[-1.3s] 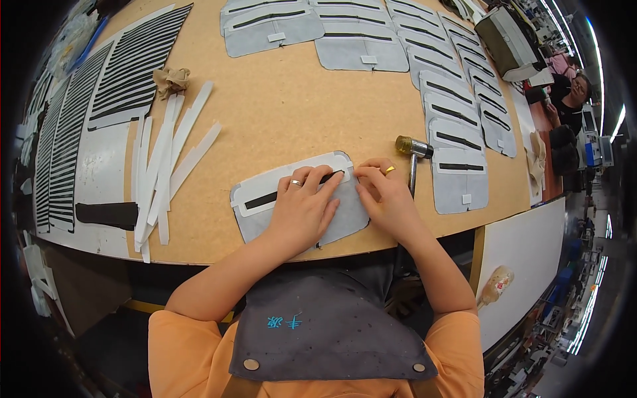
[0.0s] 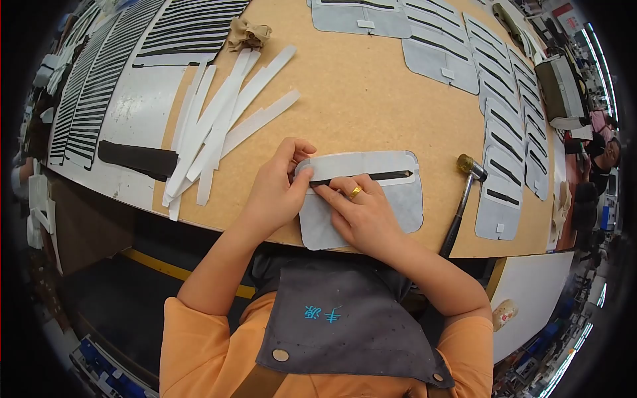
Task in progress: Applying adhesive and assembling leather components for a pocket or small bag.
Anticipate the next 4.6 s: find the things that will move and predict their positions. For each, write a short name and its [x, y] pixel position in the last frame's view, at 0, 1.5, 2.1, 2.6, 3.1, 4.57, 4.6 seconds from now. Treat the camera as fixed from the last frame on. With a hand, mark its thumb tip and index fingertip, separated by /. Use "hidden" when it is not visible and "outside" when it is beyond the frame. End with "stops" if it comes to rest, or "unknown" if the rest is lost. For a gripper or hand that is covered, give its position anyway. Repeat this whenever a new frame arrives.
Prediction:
gray leather panel with slot: [360, 199] [356, 193] [348, 196] stops
left hand: [309, 168]/[310, 153] [370, 207]/[382, 189] [371, 180]/[373, 169] [358, 184]/[380, 173] [347, 192]/[360, 178] [332, 204]/[345, 188] [332, 204]/[345, 187]
right hand: [337, 212]/[318, 189] [388, 147]/[392, 128] [403, 179]/[399, 165] [403, 185]/[399, 175] [389, 193]/[380, 173] [373, 202]/[363, 184] [373, 201]/[364, 183]

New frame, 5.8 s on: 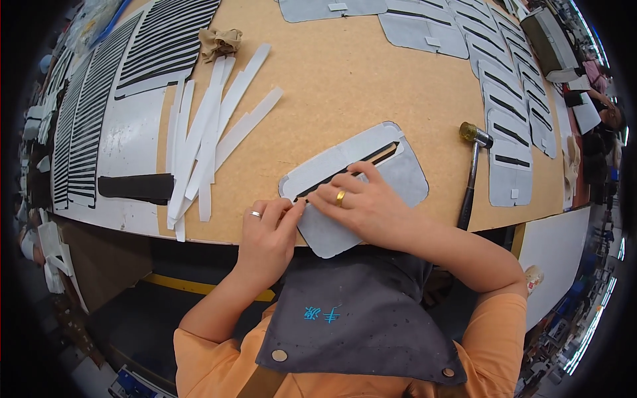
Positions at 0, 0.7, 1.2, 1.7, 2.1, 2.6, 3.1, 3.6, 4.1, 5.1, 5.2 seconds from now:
gray leather panel with slot: [353, 187] [367, 171] [336, 141] [331, 140] [331, 141] [330, 140] [334, 142] stops
left hand: [290, 223]/[300, 203] [321, 159]/[317, 143] [372, 175]/[374, 160] [367, 154]/[375, 142] [359, 156]/[367, 148] [347, 174]/[359, 161] [333, 183]/[339, 169] [333, 184]/[342, 170] [327, 190]/[341, 175] [326, 203]/[343, 177] [325, 201]/[342, 175]
right hand: [341, 211]/[319, 197] [441, 172]/[437, 159] [409, 154]/[406, 143] [400, 143]/[392, 135] [391, 156]/[384, 141] [400, 163]/[382, 148] [366, 171]/[354, 163] [368, 174]/[354, 167] [368, 180]/[360, 176] [372, 191]/[355, 175] [372, 192]/[356, 175]

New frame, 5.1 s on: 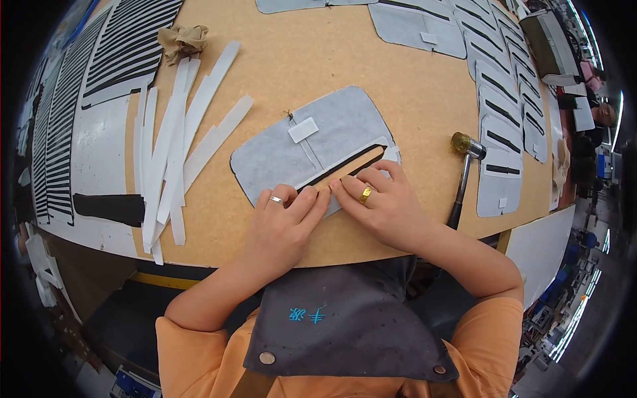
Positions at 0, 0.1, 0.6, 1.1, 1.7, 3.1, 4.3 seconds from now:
gray leather panel with slot: [316, 153] [315, 153] [315, 153] [316, 156] [315, 158] [314, 166] [323, 160]
mallet with black handle: [463, 175] [463, 175] [463, 175] [463, 175] [463, 175] [463, 175] [342, 212]
left hand: [306, 217]/[324, 190] [305, 215]/[323, 189] [300, 208]/[328, 185] [293, 213]/[303, 192] [293, 220]/[308, 194] [294, 234]/[299, 218] [309, 228]/[322, 207]
right hand: [355, 204]/[337, 188] [355, 205]/[338, 188] [367, 197]/[356, 178] [335, 201]/[321, 183] [342, 206]/[321, 188] [428, 179]/[428, 157] [362, 246]/[360, 202]

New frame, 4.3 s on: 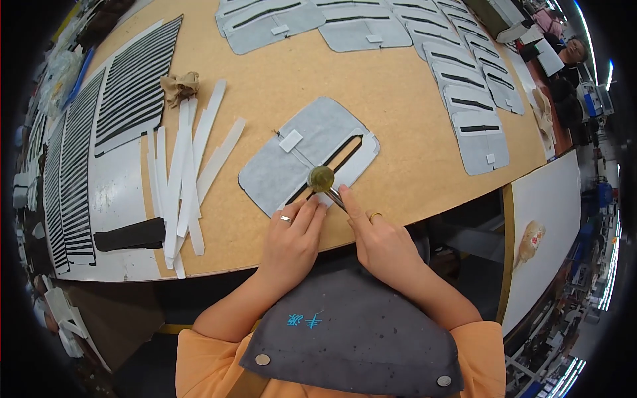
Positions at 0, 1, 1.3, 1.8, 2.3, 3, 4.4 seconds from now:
gray leather panel with slot: [309, 159] [303, 158] [304, 157] [299, 158] [303, 166] [295, 158] [304, 163]
mallet with black handle: [336, 199] [352, 164] [341, 161] [412, 156] stops
plastic glue bottle with nozzle: [530, 242] [530, 242] [530, 242] [530, 242] [525, 245] [459, 121] [437, 122]
left hand: [313, 224]/[319, 201] [317, 212]/[311, 187] [316, 211]/[312, 192] [316, 200]/[315, 180] [291, 149]/[293, 143] [340, 176]/[338, 158] [349, 167]/[346, 163]
right hand: [365, 230]/[350, 186] [371, 202]/[359, 152] [363, 205]/[343, 155] [443, 162]/[448, 132] [537, 223]/[527, 233] [496, 121]/[458, 102] [446, 132]/[441, 107]

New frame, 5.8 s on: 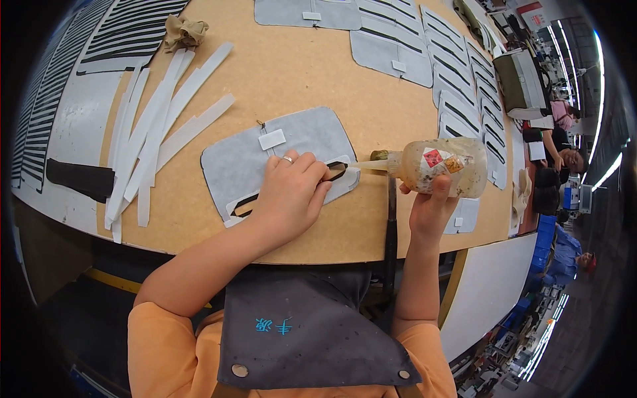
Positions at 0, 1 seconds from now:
plastic glue bottle with nozzle: [438, 167] [478, 183]
right hand: [446, 179]/[440, 149] [487, 199]/[485, 164]

